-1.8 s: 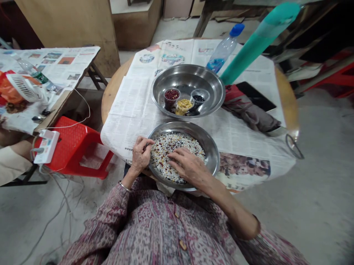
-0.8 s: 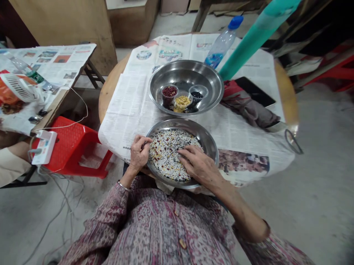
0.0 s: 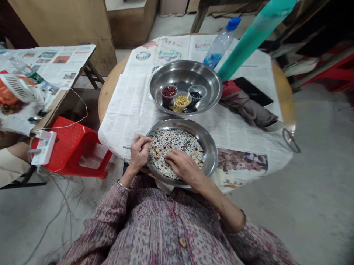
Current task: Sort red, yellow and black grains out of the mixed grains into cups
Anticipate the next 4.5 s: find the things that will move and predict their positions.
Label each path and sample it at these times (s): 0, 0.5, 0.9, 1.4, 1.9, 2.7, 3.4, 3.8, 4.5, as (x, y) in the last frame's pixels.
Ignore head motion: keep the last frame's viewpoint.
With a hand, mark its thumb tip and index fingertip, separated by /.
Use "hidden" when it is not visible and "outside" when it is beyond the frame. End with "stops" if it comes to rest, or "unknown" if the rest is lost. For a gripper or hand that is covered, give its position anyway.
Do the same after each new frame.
right hand: (167, 159)/(164, 162) (169, 162)/(165, 164) (170, 155)/(166, 158) (170, 165)/(166, 165) (165, 154)/(163, 151) (167, 154)/(164, 156) (165, 154)/(162, 155) (166, 154)/(162, 156) (167, 163)/(164, 164)

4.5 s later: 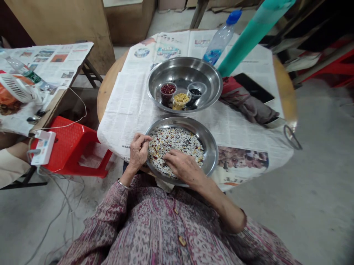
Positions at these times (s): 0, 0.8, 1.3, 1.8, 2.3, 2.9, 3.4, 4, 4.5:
right hand: (167, 161)/(164, 162) (163, 161)/(161, 162) (183, 168)/(185, 174) (175, 152)/(169, 149) (153, 162)/(154, 161) (169, 167)/(169, 166) (168, 152)/(167, 154) (169, 153)/(166, 155) (168, 156)/(166, 157)

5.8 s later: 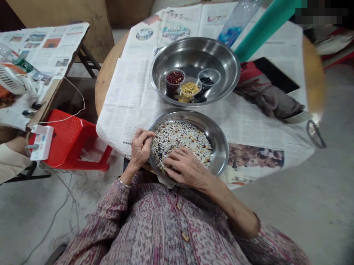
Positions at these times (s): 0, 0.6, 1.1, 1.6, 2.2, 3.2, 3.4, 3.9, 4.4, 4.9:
left hand: (150, 136)/(156, 137) (149, 137)/(156, 137) (149, 137)/(156, 137) (149, 137)/(155, 137) (155, 137)/(157, 133) (177, 159)/(181, 149) (192, 159)/(194, 154) (171, 146)/(176, 144) (170, 156)/(173, 155) (166, 163)/(166, 163)
right hand: (165, 166)/(166, 165) (155, 142)/(156, 134) (190, 151)/(186, 151) (185, 145)/(182, 144) (182, 150)/(180, 139) (198, 153)/(192, 144) (205, 154)/(196, 143) (196, 153)/(194, 147) (184, 165)/(180, 166) (177, 161)/(174, 162)

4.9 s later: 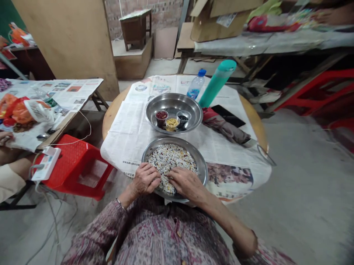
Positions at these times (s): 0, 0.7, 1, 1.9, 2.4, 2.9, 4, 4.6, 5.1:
right hand: (170, 178)/(168, 180) (163, 116)/(160, 117) (159, 116)/(158, 118) (167, 179)/(164, 181) (167, 154)/(168, 147) (182, 161)/(178, 158) (162, 173)/(158, 167) (185, 165)/(181, 166) (177, 133)/(174, 133)

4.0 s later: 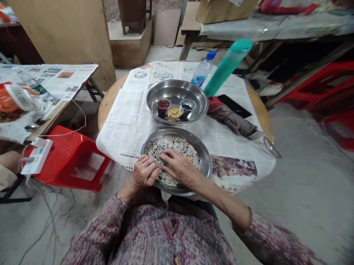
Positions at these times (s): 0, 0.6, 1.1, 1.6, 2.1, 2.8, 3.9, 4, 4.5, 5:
mixed grains: (175, 156) (172, 161) (173, 162) (173, 162) (173, 162) (172, 162) (174, 157) (173, 156) (173, 157) (172, 163)
right hand: (162, 166)/(159, 160) (187, 157)/(183, 159) (180, 123)/(176, 123) (175, 113)/(172, 114) (178, 112)/(175, 114) (168, 145)/(165, 145) (163, 176)/(162, 174) (170, 168)/(169, 167) (175, 172)/(170, 172) (162, 150)/(160, 146)

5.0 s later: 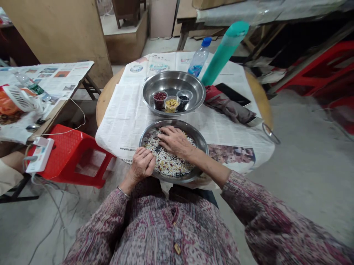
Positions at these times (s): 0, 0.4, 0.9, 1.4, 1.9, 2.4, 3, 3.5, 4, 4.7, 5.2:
right hand: (159, 142)/(157, 139) (172, 148)/(168, 150) (175, 143)/(171, 144) (163, 163)/(161, 164) (175, 155)/(170, 156) (176, 136)/(172, 138) (183, 98)/(180, 97) (180, 98)/(180, 98) (185, 91)/(185, 93) (170, 152)/(168, 155) (156, 154)/(155, 156)

